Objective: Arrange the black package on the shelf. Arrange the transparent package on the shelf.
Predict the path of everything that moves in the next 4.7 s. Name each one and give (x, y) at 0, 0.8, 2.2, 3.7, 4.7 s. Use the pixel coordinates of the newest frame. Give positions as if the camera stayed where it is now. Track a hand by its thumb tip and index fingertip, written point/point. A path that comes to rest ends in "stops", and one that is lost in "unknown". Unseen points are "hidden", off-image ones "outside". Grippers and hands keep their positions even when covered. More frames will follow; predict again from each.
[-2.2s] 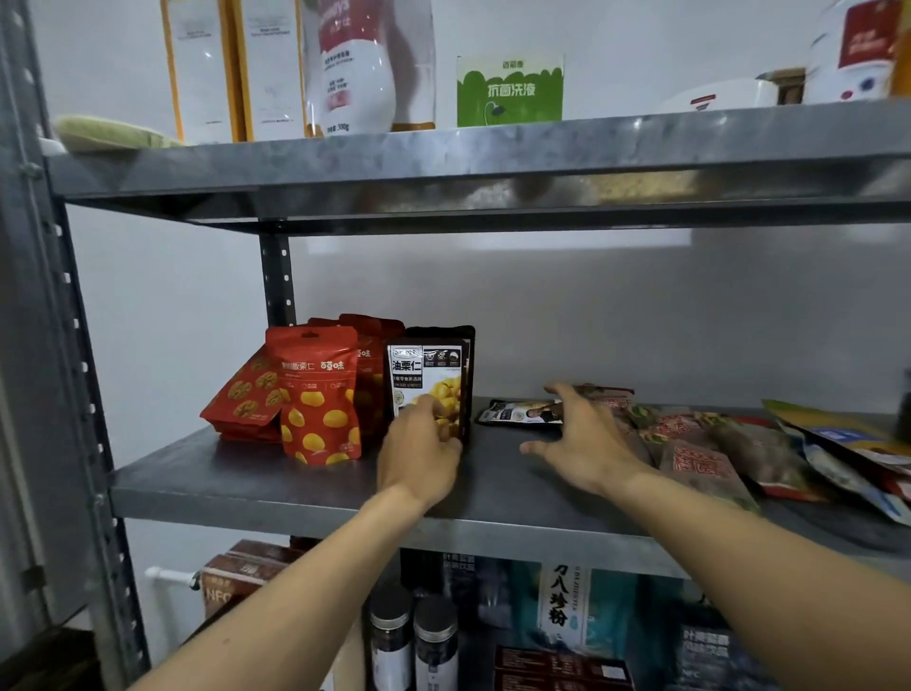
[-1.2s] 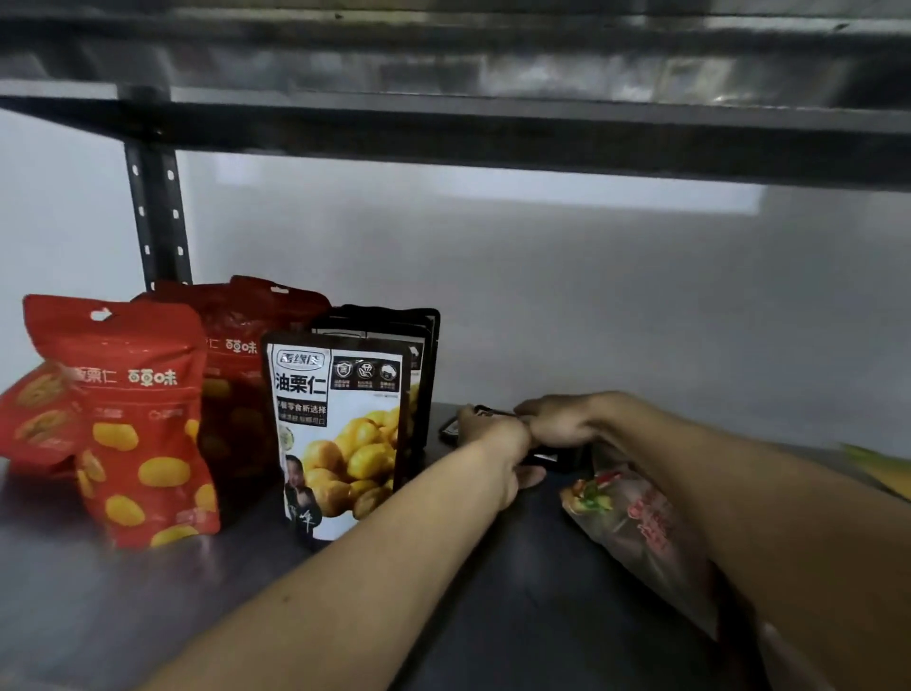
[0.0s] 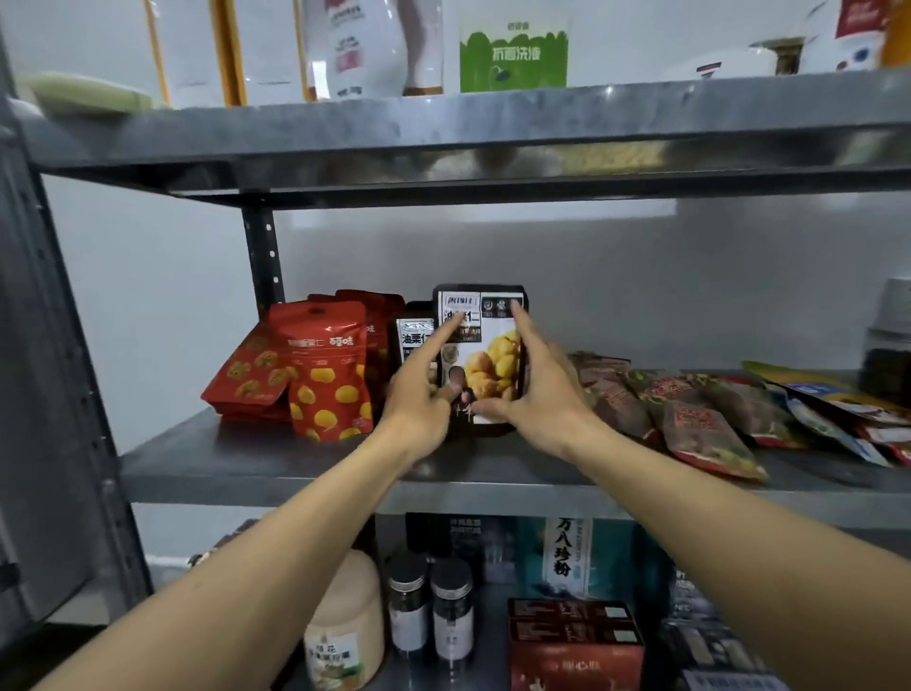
black chestnut pouch: (481, 356) (439, 380) (412, 375) stops
transparent dried longan bag: (619, 409) (619, 409) (619, 409) (553, 434) (541, 445)
transparent dried longan bag: (706, 437) (706, 437) hidden (621, 429) (634, 435)
left hand: (451, 381)/(462, 310) (404, 414)/(419, 341) (561, 442)/(538, 365) (537, 424)/(533, 385) (591, 346)/(576, 322)
right hand: (473, 406)/(511, 297) (428, 426)/(461, 333) (567, 458)/(600, 356) (593, 419)/(598, 387) (634, 352)/(644, 326)

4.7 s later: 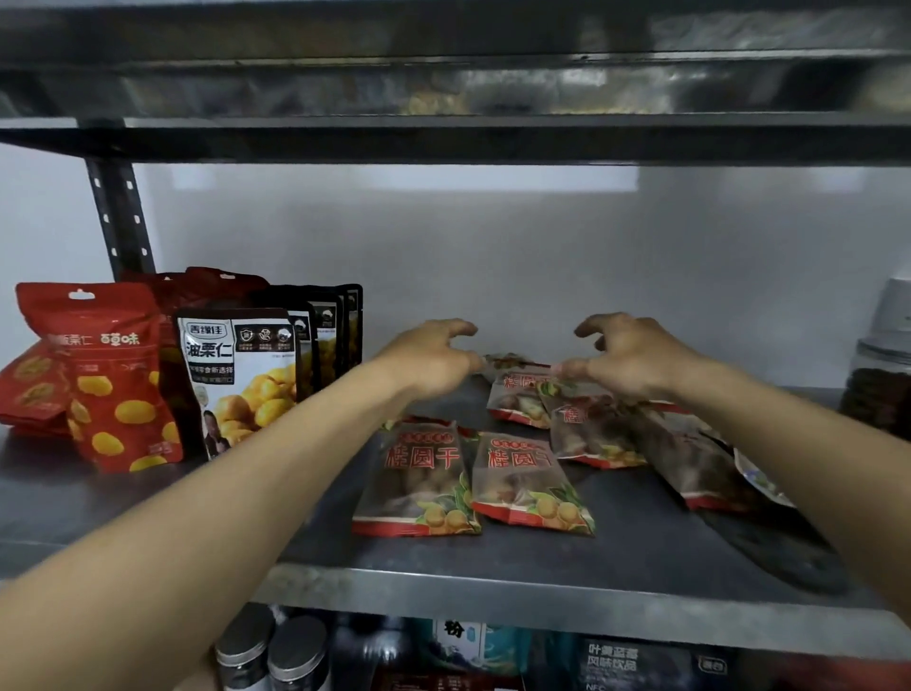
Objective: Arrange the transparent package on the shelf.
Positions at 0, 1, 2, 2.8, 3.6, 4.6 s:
transparent dried longan bag: (521, 396) (496, 377) (421, 388) (449, 391) stops
transparent dried longan bag: (589, 425) (576, 400) (480, 399) (520, 410) stops
transparent dried longan bag: (507, 363) (507, 363) (507, 363) (507, 363) (505, 371) (500, 304)
transparent dried longan bag: (693, 459) (693, 459) (693, 459) (693, 459) (682, 453) (631, 370)
left hand: (488, 355)/(480, 321) (477, 379)/(478, 361) (456, 401)/(452, 374) (503, 333)/(494, 311) (527, 359)/(496, 372) (506, 295)/(492, 264)
right hand: (546, 364)/(572, 328) (553, 380)/(561, 357) (455, 409)/(484, 375) (555, 357)/(570, 350) (610, 414)/(640, 419) (594, 316)/(609, 333)

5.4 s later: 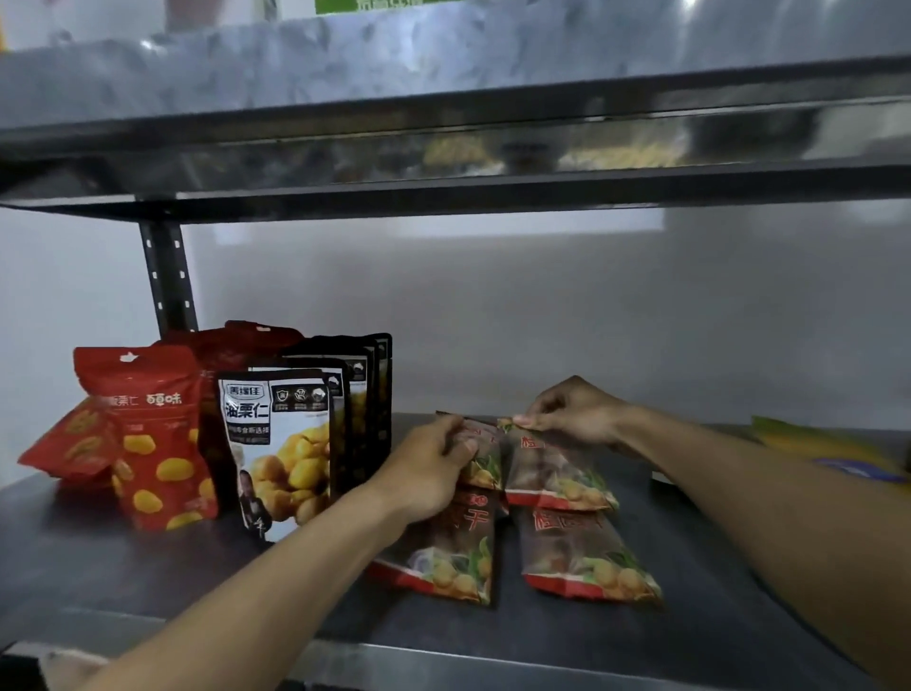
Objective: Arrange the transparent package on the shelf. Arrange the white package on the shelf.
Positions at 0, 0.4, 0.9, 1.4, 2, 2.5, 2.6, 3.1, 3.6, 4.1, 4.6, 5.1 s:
white and blue snack packet: (877, 564) (877, 564) (877, 564) (877, 564) (801, 542) (790, 551) (774, 547) (747, 541) (809, 573) (802, 572) (795, 565) (771, 544)
white and green snack packet: (754, 479) (754, 479) (754, 479) (754, 479) (754, 479) (728, 471) (724, 470) (772, 427) (688, 495) (695, 488) (706, 464) (689, 470)
left hand: (472, 436)/(467, 416) (502, 425)/(470, 372) (709, 444)/(652, 347) outside/(813, 419) (741, 525)/(748, 508) (832, 577)/(791, 512) (812, 570)/(772, 508) (772, 565)/(739, 509) (865, 596)/(769, 540) (834, 564)/(766, 556) (801, 592)/(781, 532) (764, 564)/(748, 516)
right hand: (511, 419)/(523, 432) (518, 396)/(535, 372) (707, 435)/(712, 346) outside/(890, 384) (801, 459)/(768, 425) (719, 461)/(740, 463) (712, 464)/(738, 460) (751, 390)/(756, 391) (664, 453)/(697, 470) (667, 455)/(712, 479) (673, 449)/(716, 455) (695, 482)/(678, 486)

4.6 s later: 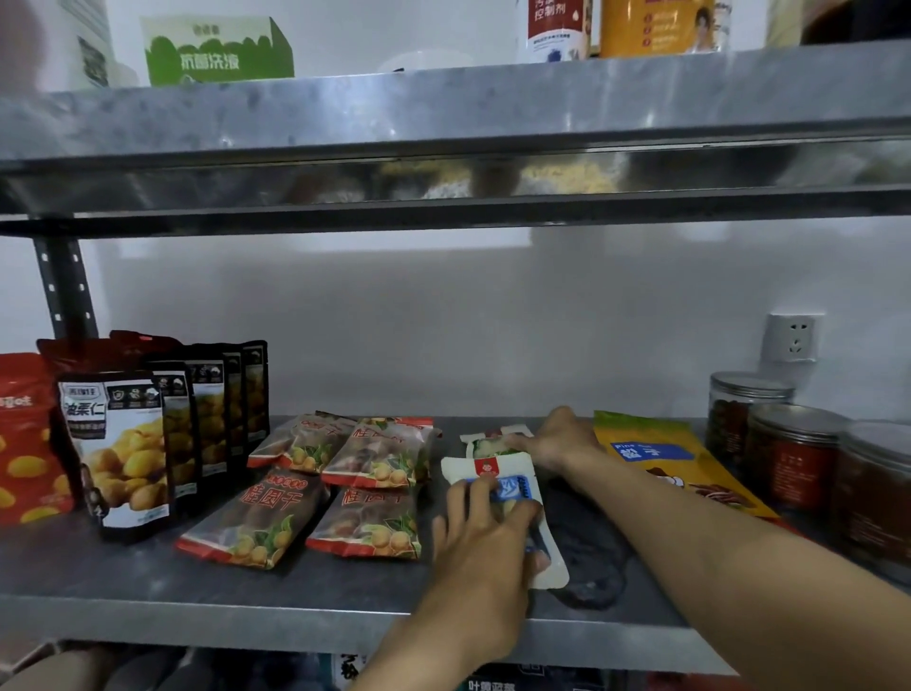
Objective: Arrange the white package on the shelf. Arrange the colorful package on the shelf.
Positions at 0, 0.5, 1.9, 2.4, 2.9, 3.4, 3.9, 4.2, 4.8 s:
white and blue snack packet: (505, 513) (497, 499) (518, 492) stops
white and green snack packet: (497, 443) (476, 447) stops
yellow pine nut pouch: (669, 464) (669, 464) (685, 465) (619, 431) (609, 477) (625, 490) (633, 503) stops
red nut pouch: (711, 538) (711, 538) (711, 538) (678, 538) (735, 413) (717, 407) (719, 372) (723, 369) (724, 335)
green pistachio pouch: (641, 420) (641, 420) (641, 420) (641, 420) (641, 420) (641, 420) (641, 420) (641, 420) (655, 459)
left hand: (540, 540)/(541, 495) (526, 522)/(529, 485) (667, 481)/(638, 450) (581, 450)/(576, 415) (560, 485)/(558, 442) (640, 518)/(626, 486) (624, 399)/(615, 404) (620, 404)/(614, 400) (602, 419)/(611, 397)
right hand: (498, 435)/(538, 439) (512, 461)/(504, 466) (688, 491)/(702, 463) (674, 537)/(685, 439) (744, 412)/(756, 377) (722, 407)/(743, 375) (736, 379)/(759, 345) (737, 372)/(758, 337) (737, 353)/(762, 315)

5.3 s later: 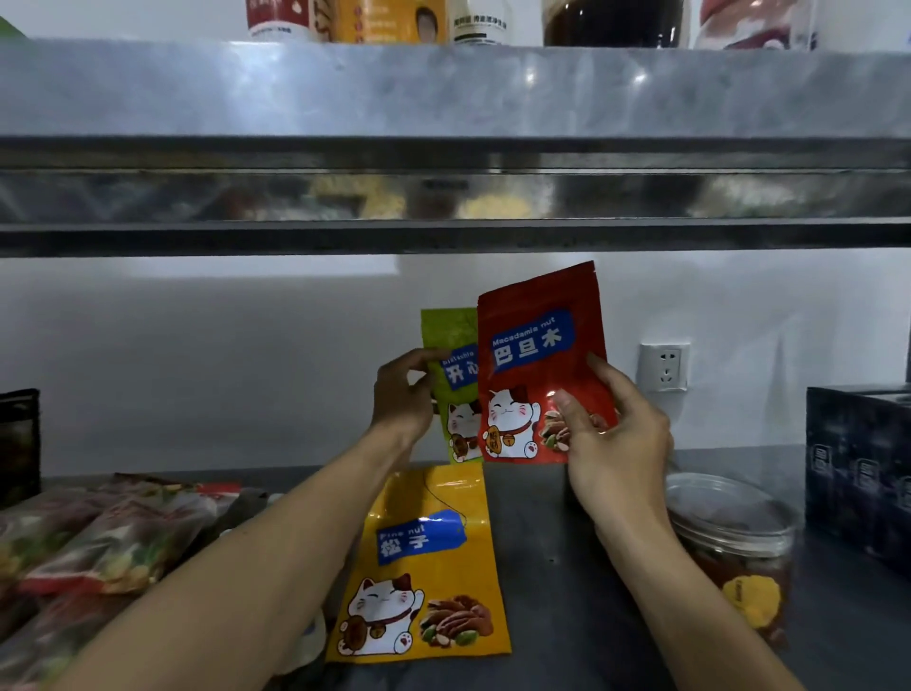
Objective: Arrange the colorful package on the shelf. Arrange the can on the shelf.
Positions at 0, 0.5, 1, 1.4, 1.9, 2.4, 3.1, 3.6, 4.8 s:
red nut pouch: (541, 365) (535, 392) (435, 506) (404, 557) (423, 562) stops
green pistachio pouch: (458, 382) (438, 484) (435, 607) stops
clear can with brown and yellow label: (596, 452) (596, 452) (596, 452) (596, 452) (596, 452) (596, 452) (609, 436) (560, 457) (552, 455)
left hand: (432, 368)/(448, 354) (378, 448)/(405, 432) (337, 477)/(356, 467) (370, 511)/(374, 498) (397, 517)/(385, 455) (572, 502)/(544, 409) (594, 400)/(581, 413) (562, 434)/(527, 393) (560, 390)/(526, 364)
right hand: (558, 388)/(585, 344) (559, 412)/(594, 367) (465, 504)/(494, 471) (420, 540)/(449, 508) (429, 517)/(475, 453) (635, 468)/(681, 372) (624, 427)/(622, 404) (565, 416)/(573, 435) (621, 423)/(605, 421)

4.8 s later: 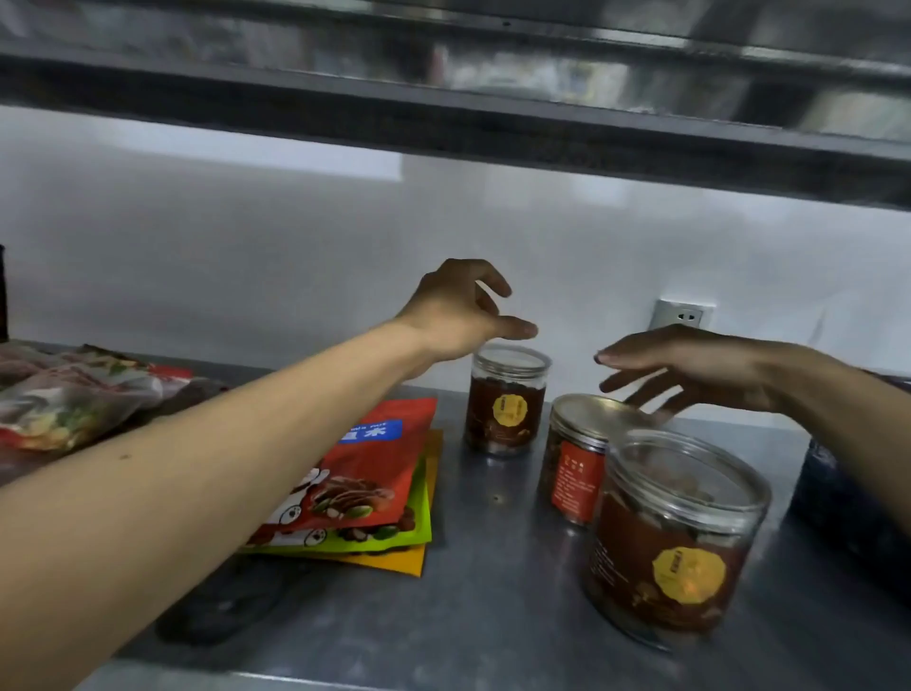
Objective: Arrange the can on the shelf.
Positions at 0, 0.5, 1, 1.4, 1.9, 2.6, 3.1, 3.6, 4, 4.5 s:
small can with red label: (588, 459) (571, 463) (556, 462) (530, 464) (518, 462) hidden hidden hidden hidden hidden
clear can with brown and yellow label: (673, 539) (673, 539) (673, 539) (673, 539) (673, 539) (660, 536) (609, 532) (522, 532) stops
left hand: (540, 326)/(511, 294) (521, 394)/(507, 372) (521, 409)/(516, 381) (525, 416)/(513, 383) (518, 405)/(499, 372) (685, 548)/(624, 418) (629, 569)/(595, 414) (518, 567)/(513, 429) (512, 562)/(505, 428) (524, 570)/(499, 416)
right hand: (601, 372)/(590, 371) (571, 414)/(586, 429) (557, 426)/(551, 402) (532, 425)/(539, 401) (542, 384)/(543, 384) (762, 559)/(696, 427) (660, 583)/(660, 437) (541, 579)/(557, 434) (538, 582)/(551, 442) (562, 607)/(611, 421)

